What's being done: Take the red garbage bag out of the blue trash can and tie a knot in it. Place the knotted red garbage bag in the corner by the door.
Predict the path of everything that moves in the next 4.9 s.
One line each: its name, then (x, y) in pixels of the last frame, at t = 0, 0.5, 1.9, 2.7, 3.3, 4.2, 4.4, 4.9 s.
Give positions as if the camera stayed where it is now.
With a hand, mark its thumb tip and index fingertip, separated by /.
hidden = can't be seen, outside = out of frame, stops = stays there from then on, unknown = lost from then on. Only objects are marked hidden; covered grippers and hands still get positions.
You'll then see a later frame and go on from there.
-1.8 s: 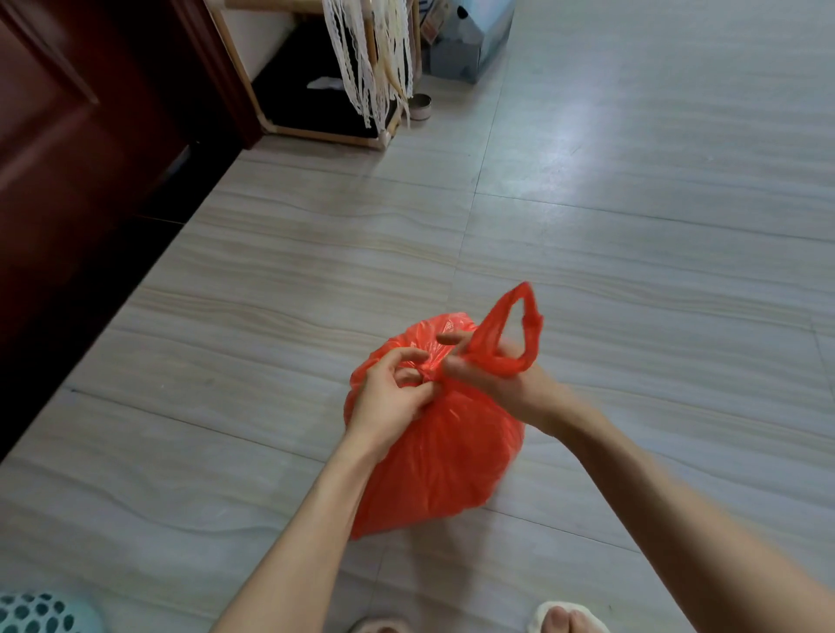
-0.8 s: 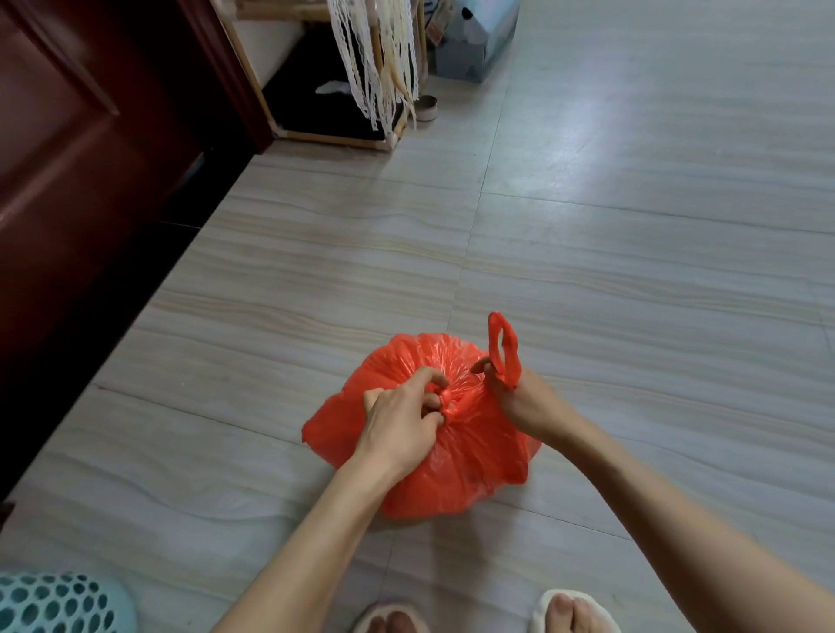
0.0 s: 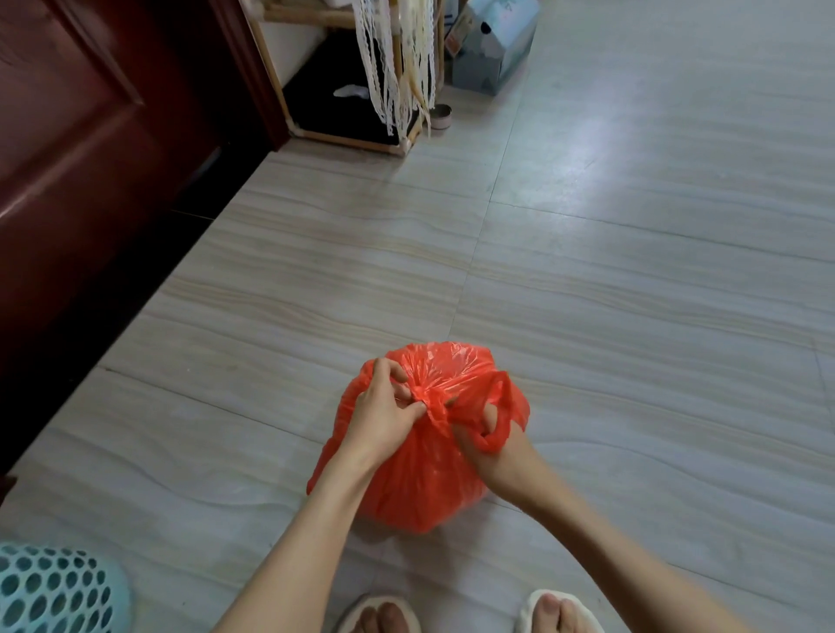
red garbage bag: (424, 437) (416, 430) (393, 448) (397, 453) (411, 458) (399, 416) (455, 364) hidden
left hand: (424, 404)/(405, 379) (411, 396)/(409, 371) (383, 403)/(377, 380) (397, 411)/(397, 371) (396, 422)/(382, 402) (366, 410)/(368, 406) (380, 325)/(373, 313) unknown
right hand: (450, 420)/(442, 406) (412, 414)/(437, 380) (396, 423)/(403, 396) (396, 403)/(399, 397) (477, 366)/(470, 378) (442, 364)/(429, 376) (511, 331)/(482, 348) unknown

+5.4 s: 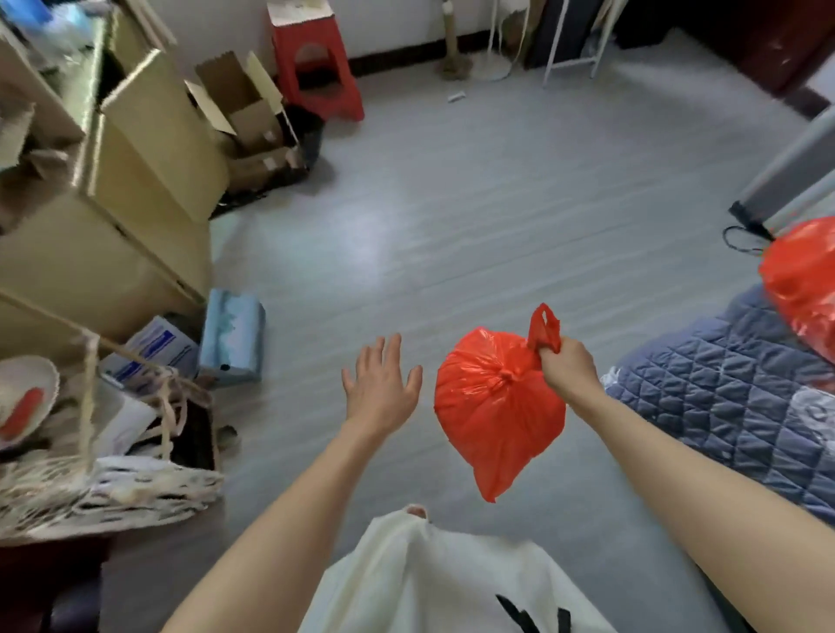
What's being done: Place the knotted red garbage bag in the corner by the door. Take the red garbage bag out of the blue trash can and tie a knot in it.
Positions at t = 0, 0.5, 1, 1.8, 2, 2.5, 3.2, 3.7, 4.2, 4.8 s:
red garbage bag: (498, 405) (591, 205) (668, 77) outside outside outside outside outside outside hidden
left hand: (415, 362)/(392, 328) (576, 123)/(563, 106) (660, 14)/(651, 7) outside outside outside outside outside outside outside
right hand: (540, 330)/(532, 357) (647, 117)/(636, 129) (731, 11)/(723, 18) outside outside outside outside outside outside outside

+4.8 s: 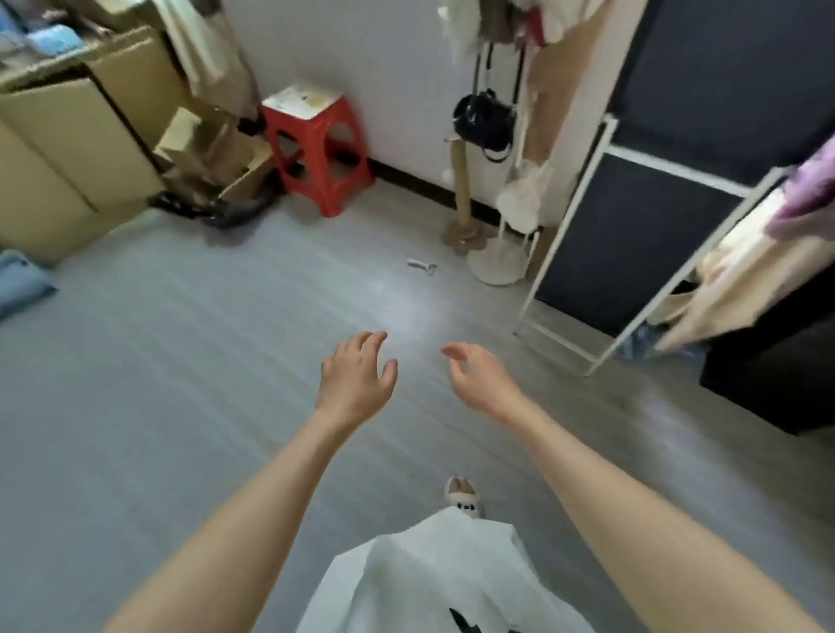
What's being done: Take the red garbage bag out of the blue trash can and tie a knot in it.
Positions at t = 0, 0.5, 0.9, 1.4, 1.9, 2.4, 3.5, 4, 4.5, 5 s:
left hand: (392, 357)/(382, 328) (54, 307)/(30, 300) outside outside outside outside unknown
right hand: (451, 361)/(441, 352) (120, 274)/(119, 279) outside outside outside outside unknown

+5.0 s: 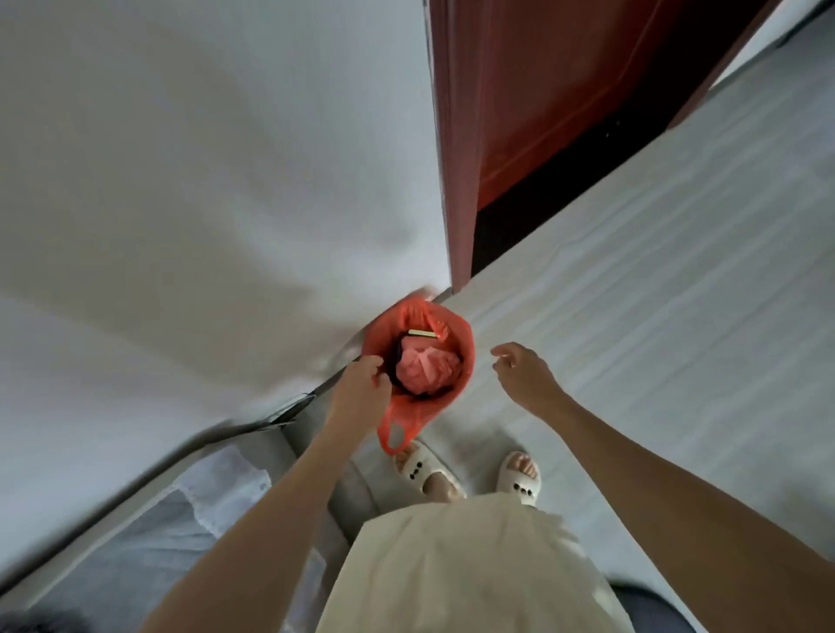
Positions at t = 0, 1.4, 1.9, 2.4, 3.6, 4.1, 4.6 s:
red garbage bag: (420, 362) (444, 386) (446, 385) (448, 387) (428, 387) (430, 400) (537, 426)
left hand: (380, 374)/(383, 365) (414, 342)/(422, 337) (420, 324)/(422, 319) (409, 357)/(405, 349) (402, 382)/(383, 375) (419, 361)/(415, 346) (540, 359)/(552, 348)
right hand: (502, 358)/(491, 351) (485, 349)/(489, 346) (469, 332)/(469, 325) (490, 363)/(495, 337) (462, 378)/(462, 371) (510, 356)/(506, 337) (652, 435)/(637, 417)

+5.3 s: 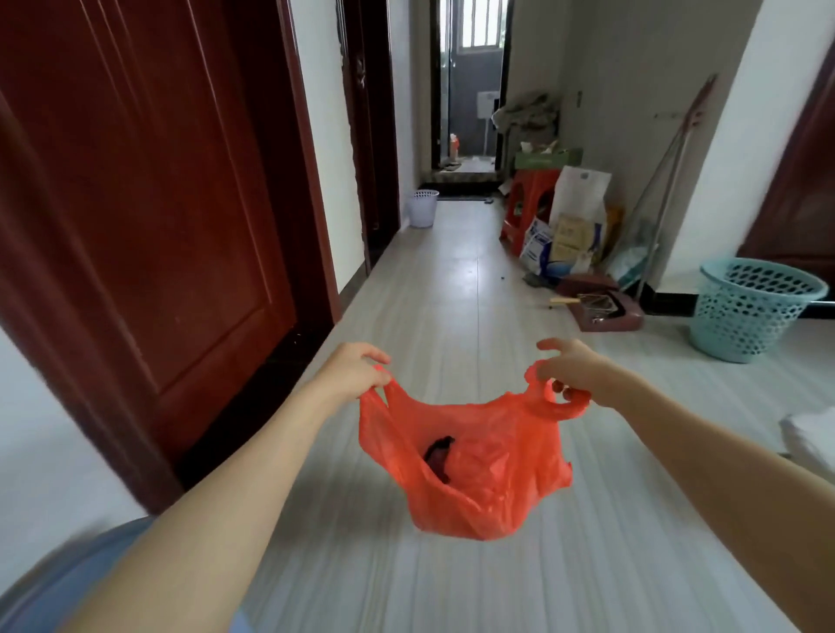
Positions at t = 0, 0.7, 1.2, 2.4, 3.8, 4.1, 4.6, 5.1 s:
red garbage bag: (467, 463) (478, 526) (465, 534) (477, 536) (481, 539) (480, 528) (481, 540) (481, 541)
left hand: (386, 380)/(391, 365) (409, 397)/(395, 372) (430, 496)/(408, 449) (404, 457)/(417, 475) (439, 484)/(443, 476) (443, 459)/(451, 463) (435, 470)/(445, 472) (444, 487)/(456, 489)
right hand: (542, 380)/(539, 350) (564, 401)/(584, 365) (504, 461)/(515, 420) (549, 473)/(537, 480) (526, 484)/(516, 480) (520, 499)/(506, 496) (518, 484)/(506, 483) (507, 475)/(498, 475)

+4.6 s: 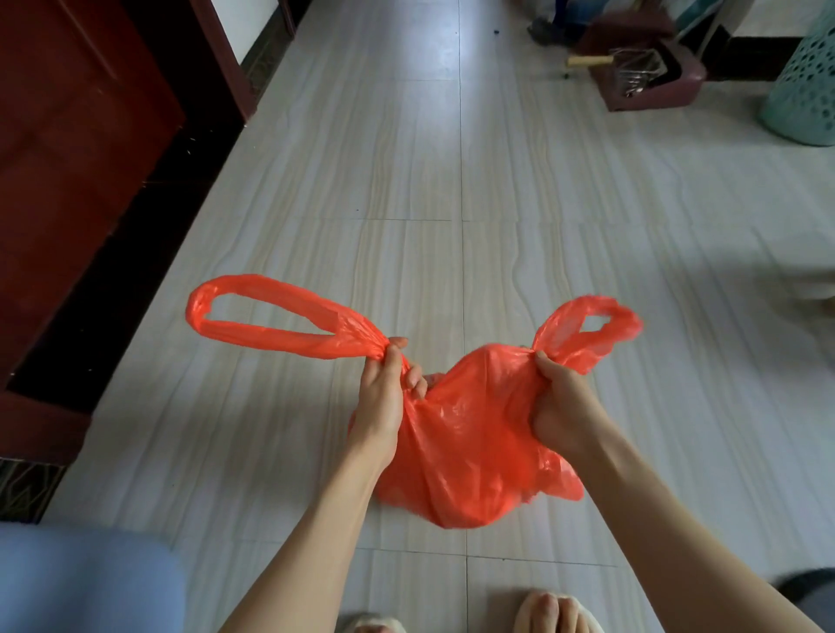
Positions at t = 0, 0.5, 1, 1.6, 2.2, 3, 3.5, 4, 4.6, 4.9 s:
red garbage bag: (470, 441) (469, 439) (461, 447) (464, 471) (455, 474) (460, 471) (457, 472) (454, 470) (454, 471) (458, 465)
left hand: (394, 342)/(410, 347) (411, 363)/(430, 368) (411, 357)/(426, 369) (418, 385)/(430, 389) (437, 373)/(435, 382) (445, 410)/(445, 399) (425, 403)/(433, 349) (425, 401)/(437, 376) (451, 410)/(437, 397) (442, 396)/(439, 393)
right hand: (529, 351)/(510, 352) (512, 340)/(499, 342) (485, 371)/(480, 369) (487, 380)/(487, 384) (456, 376)/(450, 383) (472, 383)/(474, 343) (451, 393)/(440, 402) (456, 410)/(451, 419) (460, 399)/(435, 399) (462, 401)/(442, 399)

